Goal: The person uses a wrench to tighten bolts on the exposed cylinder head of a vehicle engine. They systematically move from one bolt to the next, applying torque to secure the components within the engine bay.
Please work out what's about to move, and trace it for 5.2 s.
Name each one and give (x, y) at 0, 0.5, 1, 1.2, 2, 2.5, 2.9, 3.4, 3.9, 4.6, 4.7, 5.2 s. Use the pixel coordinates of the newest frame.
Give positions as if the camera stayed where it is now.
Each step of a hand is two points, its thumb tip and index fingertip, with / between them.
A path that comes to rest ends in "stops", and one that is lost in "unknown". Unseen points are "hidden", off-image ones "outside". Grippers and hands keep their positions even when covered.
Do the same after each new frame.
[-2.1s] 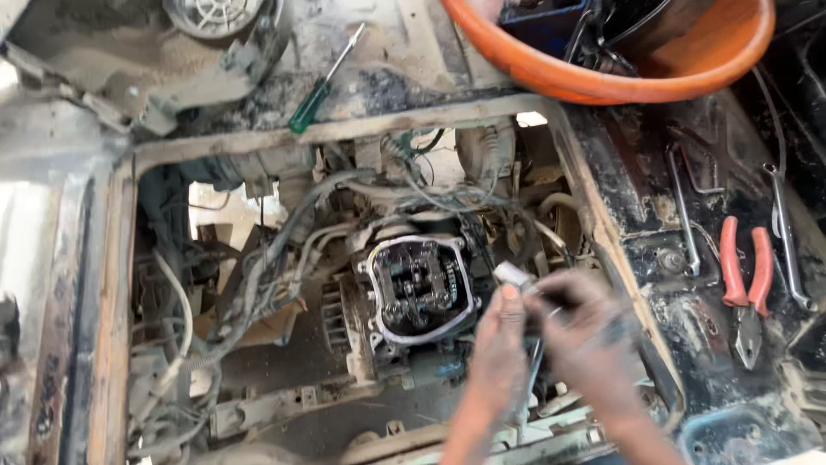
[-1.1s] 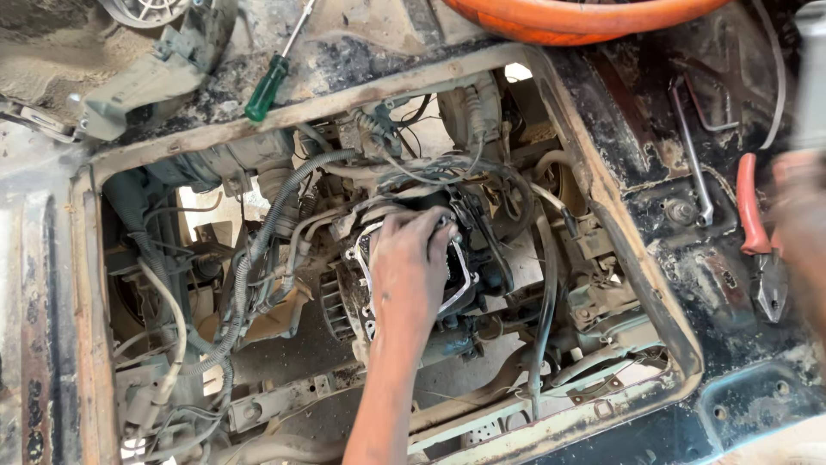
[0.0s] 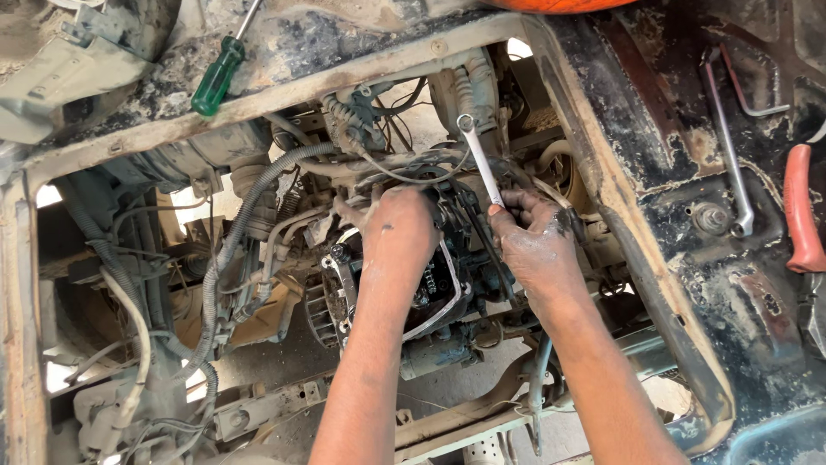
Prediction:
long silver ring wrench: (494, 196) (449, 203) (391, 154) (331, 117) (348, 164) (349, 168) (348, 174) (349, 177) (342, 205) (346, 213) (348, 210) (342, 194)
left hand: (422, 229)/(416, 212) (433, 231)/(417, 206) (408, 134)/(407, 156) (368, 88)/(366, 102) (403, 194)/(404, 187) (412, 199)/(410, 187) (413, 204)/(398, 196) (416, 201)/(394, 188) (307, 204)/(293, 193) (319, 203)/(290, 205) (315, 197)/(295, 198) (282, 171)/(287, 172)
right hand: (489, 211)/(490, 208) (449, 222)/(448, 209) (435, 227)/(440, 215) (425, 224)/(431, 219) (429, 228)/(432, 221) (428, 231)/(436, 212) (427, 232)/(426, 199) (427, 231)/(432, 212) (427, 231)/(431, 210) (434, 228)/(429, 211) (431, 232)/(426, 212) (432, 222)/(428, 203)

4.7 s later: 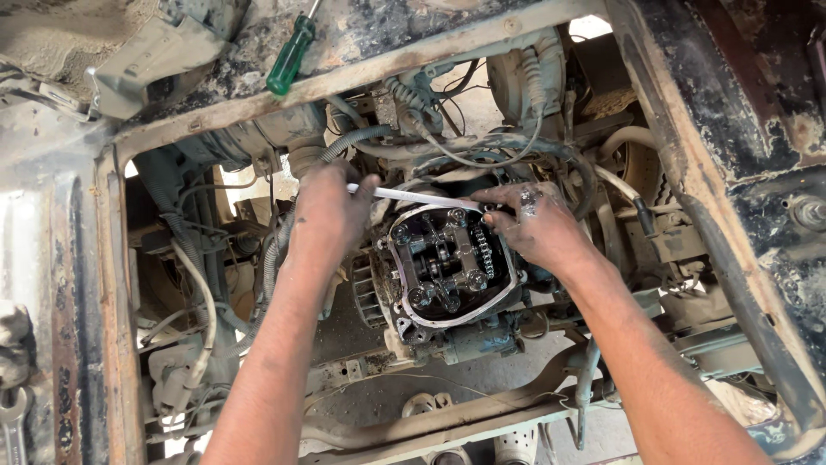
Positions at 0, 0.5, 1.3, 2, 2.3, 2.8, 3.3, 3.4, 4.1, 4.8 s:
long silver ring wrench: (413, 196) (407, 180) (555, 164) (593, 172) (579, 153) (568, 184) (577, 186) (576, 185) (575, 190) (572, 193)
left hand: (371, 182)/(350, 181) (342, 154)/(346, 155) (511, 204)/(534, 188) (530, 207)/(533, 202) (567, 175)/(533, 176) (562, 186)/(560, 181) (519, 196)/(555, 187) (513, 198)/(555, 188) (473, 197)/(488, 187) (484, 190)/(491, 165)
right hand: (486, 221)/(480, 201) (487, 211)/(483, 191) (491, 239)/(495, 223) (495, 216)/(500, 204) (494, 215)/(503, 205) (536, 194)/(526, 188) (500, 201)/(501, 192) (494, 203)/(499, 193) (495, 206)/(499, 197) (499, 213)/(504, 205)

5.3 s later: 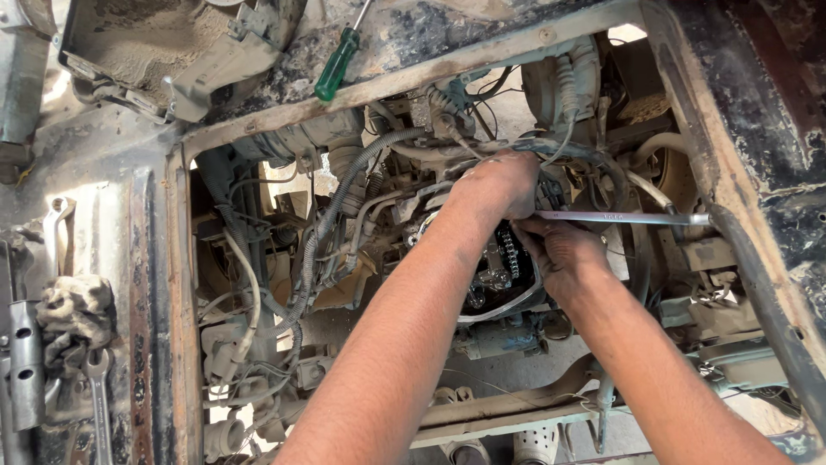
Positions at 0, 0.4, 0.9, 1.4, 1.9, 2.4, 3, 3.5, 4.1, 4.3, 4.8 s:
long silver ring wrench: (609, 217) (610, 226) (597, 231) (595, 212) (593, 212) (595, 204) (585, 137) (564, 150) (602, 217) (606, 228) (615, 260)
left hand: (513, 213)/(520, 183) (514, 207)/(524, 187) (516, 187)/(518, 190) (520, 213)/(523, 208) (516, 220)/(519, 219) (515, 214)/(519, 215) (542, 205)/(545, 201) (519, 230)/(528, 222) (524, 265)/(539, 260) (524, 269)/(536, 266) (521, 271)/(531, 275)
right hand: (525, 222)/(528, 214) (526, 222)/(529, 213) (697, 219)/(678, 220) (705, 195)/(667, 196) (694, 178)/(653, 185) (700, 173)/(658, 183) (630, 118)/(604, 139) (590, 95)/(594, 97) (664, 187)/(647, 191) (659, 203)/(649, 204) (673, 251)/(666, 246)

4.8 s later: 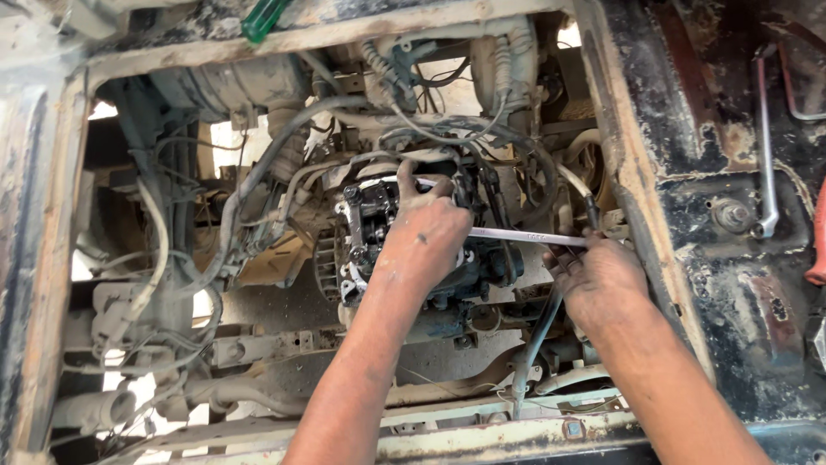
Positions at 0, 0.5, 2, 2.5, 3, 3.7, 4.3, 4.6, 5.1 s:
long silver ring wrench: (536, 238) (537, 225) (531, 224) (519, 198) (514, 190) (472, 162) (418, 159) (426, 163) (436, 173)
left hand: (437, 235)/(447, 242) (442, 243)/(451, 251) (444, 236)/(447, 245) (456, 252)/(454, 251) (452, 227)/(442, 235) (462, 238)/(463, 249) (491, 236)/(491, 248) (484, 236)/(478, 258) (446, 273)/(473, 253)
right hand: (590, 231)/(584, 226) (585, 209)/(577, 205) (604, 186)/(585, 192) (594, 130)/(570, 145) (577, 113)/(562, 137) (461, 105)/(502, 75) (406, 149)/(406, 120) (413, 156)/(433, 129) (420, 156)/(440, 143)

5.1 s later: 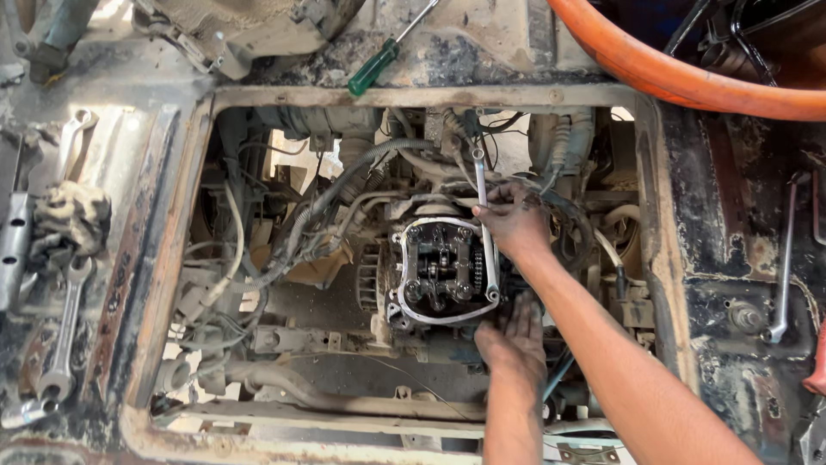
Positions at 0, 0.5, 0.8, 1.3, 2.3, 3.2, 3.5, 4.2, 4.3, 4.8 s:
long silver ring wrench: (485, 226) (515, 221) (556, 251) (575, 286) (475, 228) (506, 276) (515, 281) (513, 292) (511, 292) (517, 296)
left hand: (480, 316)/(506, 301) (486, 296)/(492, 289) (490, 298)/(493, 288) (495, 296)/(503, 278) (490, 301)/(508, 278) (505, 306)/(517, 306) (491, 293)/(491, 287) (488, 298)/(494, 286) (481, 295)/(503, 278) (473, 311)/(492, 290)
right hand: (473, 210)/(493, 200) (506, 192)/(503, 190) (586, 216)/(570, 222) (609, 257)/(586, 262) (471, 224)/(478, 214) (490, 288)/(507, 283) (502, 287)/(506, 283) (501, 286)/(505, 291) (499, 288)/(505, 292) (503, 294)/(503, 296)

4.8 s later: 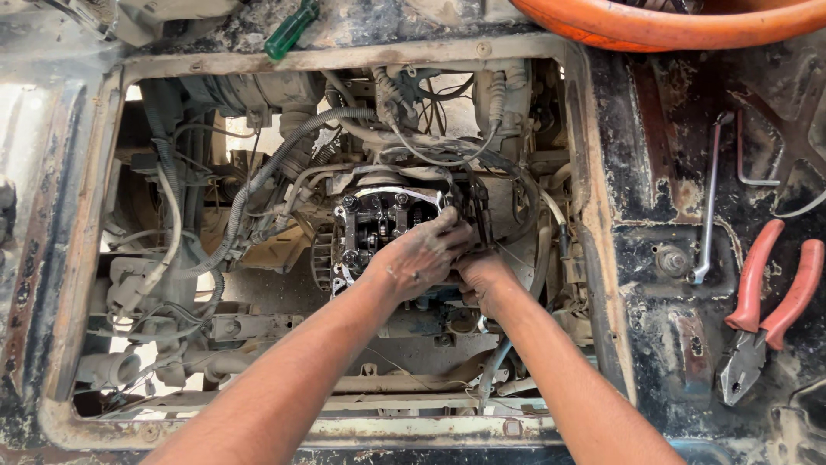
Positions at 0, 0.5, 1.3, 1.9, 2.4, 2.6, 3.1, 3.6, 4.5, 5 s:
long silver ring wrench: (466, 262) (473, 257) (505, 227) (516, 261) (518, 291) (519, 288) (464, 185) (435, 190) (504, 239) (513, 273)
left hand: (419, 279)/(438, 257) (436, 269)/(442, 249) (427, 263)/(432, 260) (432, 267)/(430, 256) (429, 270)/(444, 260) (427, 264)/(439, 253) (428, 257)/(425, 257) (427, 262)/(436, 252) (410, 251)/(431, 218) (423, 259)/(442, 225)
right hand: (453, 261)/(452, 263) (459, 259)/(464, 272) (502, 228)/(493, 218) (505, 257)/(507, 256) (502, 279)/(501, 281) (497, 274)/(497, 277) (452, 189)/(461, 186) (424, 188)/(429, 177) (498, 231)/(501, 237) (503, 264)/(498, 269)

